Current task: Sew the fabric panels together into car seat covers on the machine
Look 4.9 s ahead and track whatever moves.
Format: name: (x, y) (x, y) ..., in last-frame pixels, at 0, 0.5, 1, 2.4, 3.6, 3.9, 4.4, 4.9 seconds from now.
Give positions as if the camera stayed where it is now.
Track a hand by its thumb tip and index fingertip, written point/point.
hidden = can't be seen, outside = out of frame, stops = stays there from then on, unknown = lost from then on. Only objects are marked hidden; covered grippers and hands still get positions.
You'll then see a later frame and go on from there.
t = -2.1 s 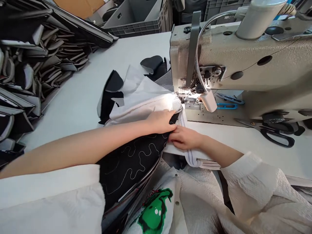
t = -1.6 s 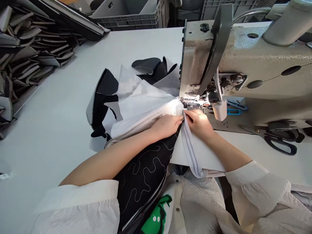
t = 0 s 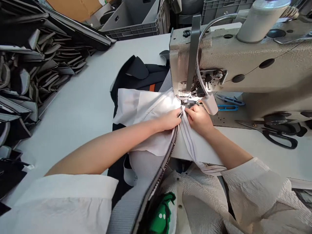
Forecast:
black seat cover with orange stripe and white lining: (144, 127) (146, 129) (145, 126) (148, 116) (133, 128) (134, 134) (122, 130) (125, 131)
black-handled scissors: (272, 135) (272, 135) (272, 135) (272, 135) (272, 135) (261, 132) (225, 143) (176, 122)
left hand: (179, 120)/(184, 118) (182, 116)/(184, 111) (174, 115)/(180, 111) (177, 111)/(178, 111) (160, 125)/(163, 127) (168, 134)/(171, 123) (160, 105)/(160, 106) (157, 105)/(158, 107)
right hand: (189, 114)/(184, 112) (188, 112)/(182, 110) (186, 110)/(186, 113) (186, 112)/(183, 109) (225, 141)/(217, 132) (265, 141)/(261, 129) (230, 150)/(223, 136) (175, 122)/(173, 113)

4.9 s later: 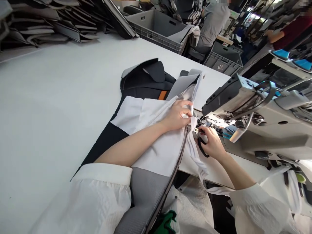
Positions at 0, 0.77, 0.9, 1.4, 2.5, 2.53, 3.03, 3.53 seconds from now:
black seat cover with orange stripe and white lining: (146, 133) (160, 121) (164, 117) (114, 97) (126, 108) (116, 114) (70, 177) (123, 152)
black-handled scissors: (201, 138) (251, 162) (255, 165) (254, 167) stops
left hand: (192, 119)/(191, 120) (194, 120)/(198, 111) (191, 117)/(195, 104) (140, 94)/(146, 88) (71, 117)/(69, 110) (71, 117)/(69, 110) (132, 132)/(127, 117) (150, 126)/(156, 122)
right hand: (198, 138)/(198, 129) (256, 166)/(247, 155) (256, 171)/(255, 160) (242, 169)/(238, 160) (190, 152)/(183, 152) (191, 152)/(183, 152) (182, 178)/(169, 176) unknown

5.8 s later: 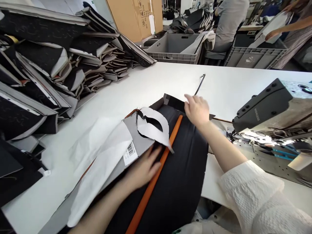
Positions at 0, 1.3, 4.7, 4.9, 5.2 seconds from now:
black seat cover with orange stripe and white lining: (146, 166) (185, 172) outside stops
grey mesh fabric panel: hidden hidden (199, 177) (182, 176) (183, 188)
left hand: (159, 166)/(165, 150) (196, 118)/(189, 112) unknown
right hand: (186, 106)/(185, 100) (198, 142)/(197, 131) (237, 158)/(214, 156) (207, 170)/(196, 165) (190, 178)/(188, 180)

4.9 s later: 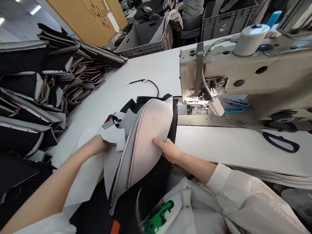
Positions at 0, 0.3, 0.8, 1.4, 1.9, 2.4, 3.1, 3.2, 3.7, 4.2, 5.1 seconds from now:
black seat cover with orange stripe and white lining: (105, 175) (105, 175) (121, 131) (126, 120) (145, 125) (149, 127) (155, 123) (155, 123) (155, 123) (153, 125) (161, 117)
grey mesh fabric panel: (141, 146) (138, 153) (144, 165) (152, 154) (157, 160) (162, 161) (166, 159) (166, 159) (167, 160) (168, 160) (171, 152)
left hand: (110, 131)/(110, 126) (156, 119)/(163, 108) (161, 125)/(160, 118) (172, 110)/(171, 102) (181, 124)/(182, 116) (187, 120)/(187, 114) (188, 117)/(190, 109) (189, 117)/(190, 110) (191, 116)/(190, 113) (191, 116)/(187, 118) (187, 117)/(190, 110)
right hand: (152, 136)/(151, 136) (150, 147)/(150, 149) (163, 157)/(161, 152) (174, 146)/(169, 142) (176, 156)/(174, 146) (180, 159)/(178, 162) (184, 158)/(181, 158) (184, 157)/(182, 159) (185, 157)/(183, 157) (185, 158)/(182, 159) (190, 132)/(189, 131)

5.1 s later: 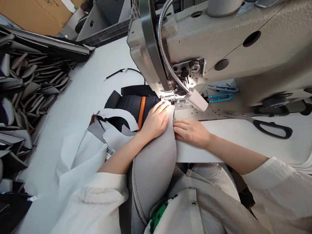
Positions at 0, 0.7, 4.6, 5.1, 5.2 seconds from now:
black seat cover with orange stripe and white lining: (119, 133) (120, 133) hidden (113, 143) (113, 143)
grey mesh fabric panel: (154, 162) (155, 160) hidden (154, 168) (152, 171)
short white strip with black edge: hidden hidden outside (197, 145) (188, 145)
right hand: (173, 135)/(173, 131) (179, 119)/(180, 118) outside (208, 186)/(215, 187) (197, 185)/(200, 173)

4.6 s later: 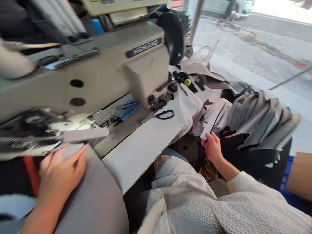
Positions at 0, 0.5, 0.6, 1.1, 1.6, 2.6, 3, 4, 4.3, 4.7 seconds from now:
grey mesh fabric panel: hidden outside outside (86, 218) (65, 230) (99, 230) (96, 225) (96, 225) (97, 226) (93, 231)
short white strip with black edge: (211, 124) (131, 165) (123, 173) (130, 166) (112, 178) (116, 179) (116, 180) (118, 179) (118, 180) (112, 183)
right hand: (206, 133)/(208, 140) (155, 192)/(159, 187) (146, 201)/(145, 188) (119, 155)/(108, 158) (110, 196)/(98, 170) (117, 194)/(105, 179) (118, 196)/(104, 180) (119, 197)/(105, 182) (119, 197)/(106, 181) (114, 192)/(107, 188)

